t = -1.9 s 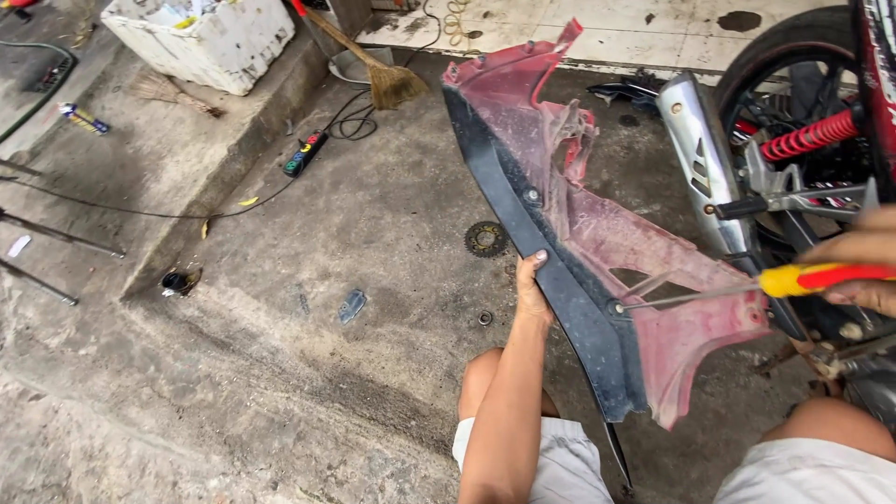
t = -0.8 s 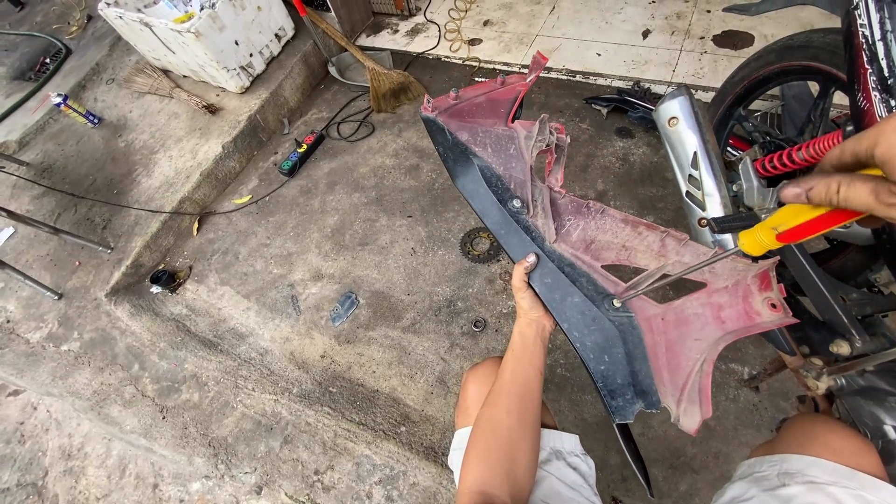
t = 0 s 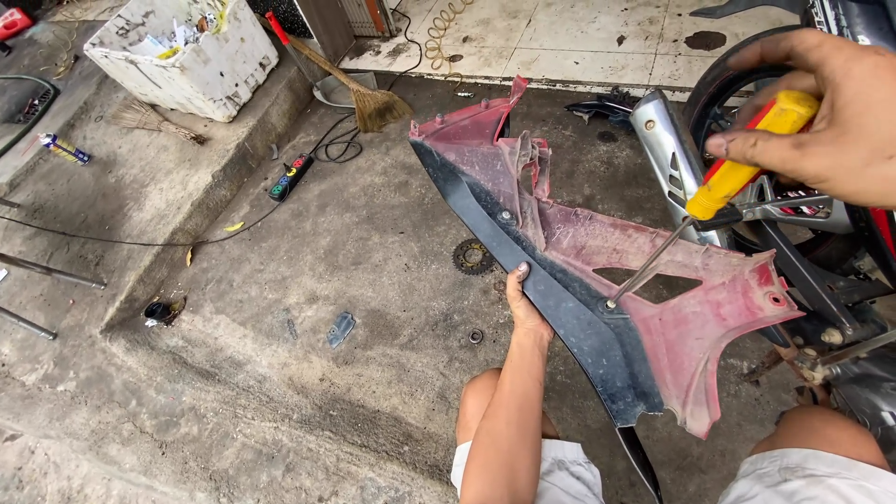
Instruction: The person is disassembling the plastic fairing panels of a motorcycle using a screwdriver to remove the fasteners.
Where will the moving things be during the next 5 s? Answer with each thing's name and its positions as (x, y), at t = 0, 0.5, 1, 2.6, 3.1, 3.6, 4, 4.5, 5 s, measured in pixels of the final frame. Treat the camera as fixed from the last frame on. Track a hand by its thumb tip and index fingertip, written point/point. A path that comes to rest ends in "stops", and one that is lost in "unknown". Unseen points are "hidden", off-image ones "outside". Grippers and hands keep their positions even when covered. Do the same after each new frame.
red and black plastic fairing panel: (571, 260) (570, 259) (577, 261) (577, 256) (575, 250) (598, 261) (629, 263) (634, 268) (633, 270)
yellow and red screwdriver: (704, 204) (689, 188) (660, 196) outside outside (874, 128) (665, 138) (668, 146) (676, 148)
small silver screw: (505, 216) (504, 219) (516, 218) (520, 209) (517, 207) (534, 213) (563, 214) (555, 216) (557, 218)
left hand: (524, 269)/(538, 266) (525, 269)/(539, 269) (537, 270)/(548, 269) (535, 264)/(544, 265) (537, 259)/(550, 259) (551, 268)/(568, 266) (569, 279)/(574, 275) (576, 280)/(592, 283) (575, 281)/(590, 282)
right hand: (713, 155)/(733, 73) (633, 258)/(639, 220) (632, 269)/(634, 247) outside unknown

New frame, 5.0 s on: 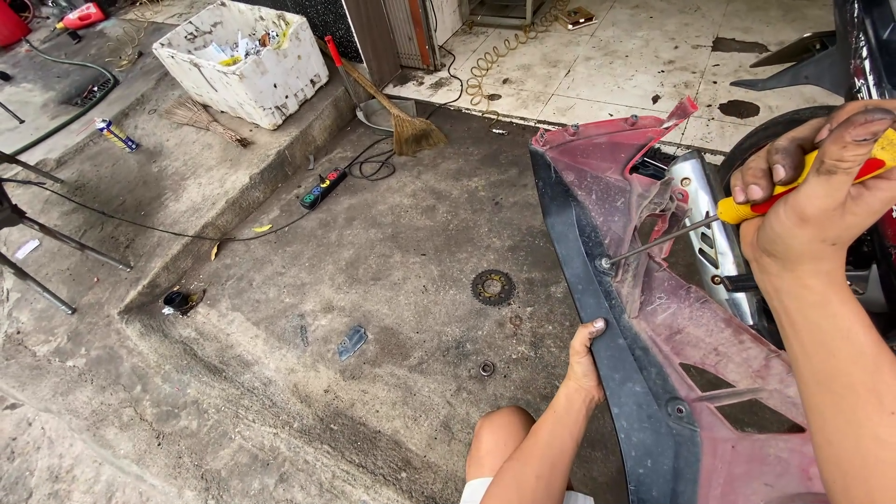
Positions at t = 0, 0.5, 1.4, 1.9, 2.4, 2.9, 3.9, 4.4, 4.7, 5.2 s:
yellow and red screwdriver: (734, 210) (748, 220) (737, 222) (721, 234) (773, 266) (791, 283) (802, 271) (810, 245) (804, 238) (794, 214)
small silver screw: (605, 262) (613, 265) (612, 261) (614, 265) (615, 266) (622, 266) (619, 267) (627, 268) (628, 267) (613, 261)
left hand: (601, 325)/(615, 329) (607, 329)/(613, 325) (607, 327)/(606, 307) (605, 328)/(607, 320) (603, 327)/(601, 301) (607, 327)/(603, 299) (603, 325)/(597, 299) (612, 327)/(606, 304) (611, 327)/(605, 304) (605, 322)/(597, 302)
right hand: (865, 120)/(826, 143) outside/(856, 145) (877, 160)/(880, 120) (853, 89)/(795, 122) (837, 286)/(799, 242) (850, 318)/(815, 269) (867, 243)/(883, 249) (869, 285)/(834, 180) (827, 274)/(819, 232) (721, 245)/(714, 250)

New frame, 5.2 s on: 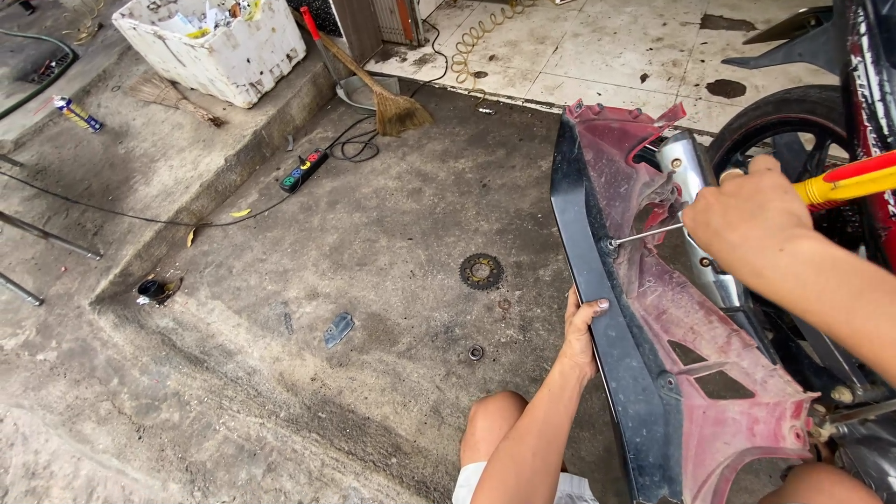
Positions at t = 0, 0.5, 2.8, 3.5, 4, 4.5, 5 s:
red and black plastic fairing panel: (655, 300) (640, 305) (623, 280) (654, 336) (672, 362) (686, 363) (667, 341)
yellow and red screwdriver: (804, 193) (757, 216) hidden (656, 384) (668, 412) (657, 412) hidden
small silver screw: (613, 244) (592, 240) hidden hidden hidden hidden hidden
left hand: (603, 306)/(594, 285) (590, 302)/(586, 287) (592, 320)/(577, 277) (638, 333)/(619, 288) (639, 297)/(620, 300) (644, 317)/(632, 315) outside
right hand: (727, 226)/(718, 232) (654, 235)/(653, 246) unknown

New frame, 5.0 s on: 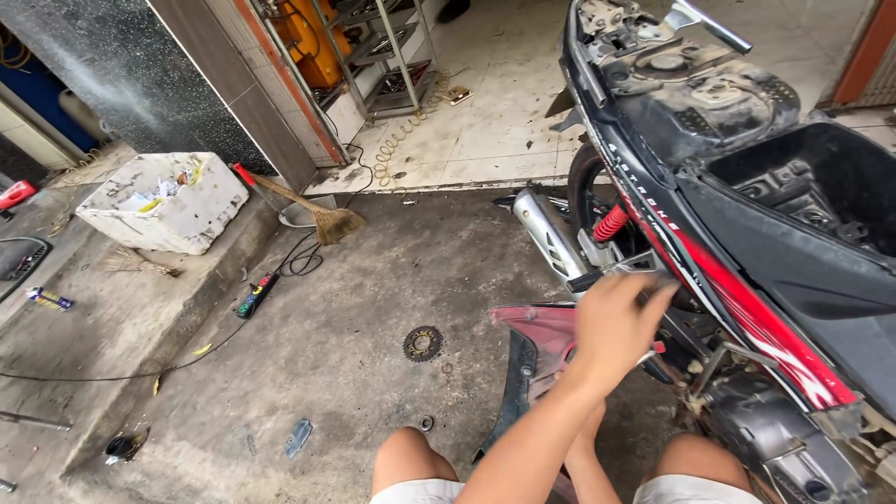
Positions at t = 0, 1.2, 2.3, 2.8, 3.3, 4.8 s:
red and black plastic fairing panel: (546, 361) (522, 340) (519, 310) (514, 305) stops
yellow and red screwdriver: hidden (570, 404) (571, 374) (553, 408) (544, 422) (552, 418)
left hand: (672, 289)/(658, 285) (497, 303)/(506, 264) (496, 302)/(510, 267) (506, 295)/(507, 257) (505, 296)/(505, 259) (513, 300)/(509, 264)
right hand: (581, 402)/(584, 400) (552, 357)/(557, 361) (582, 363)/(581, 353) (556, 429)/(556, 402) (549, 442)/(551, 402) (567, 429)/(534, 401)

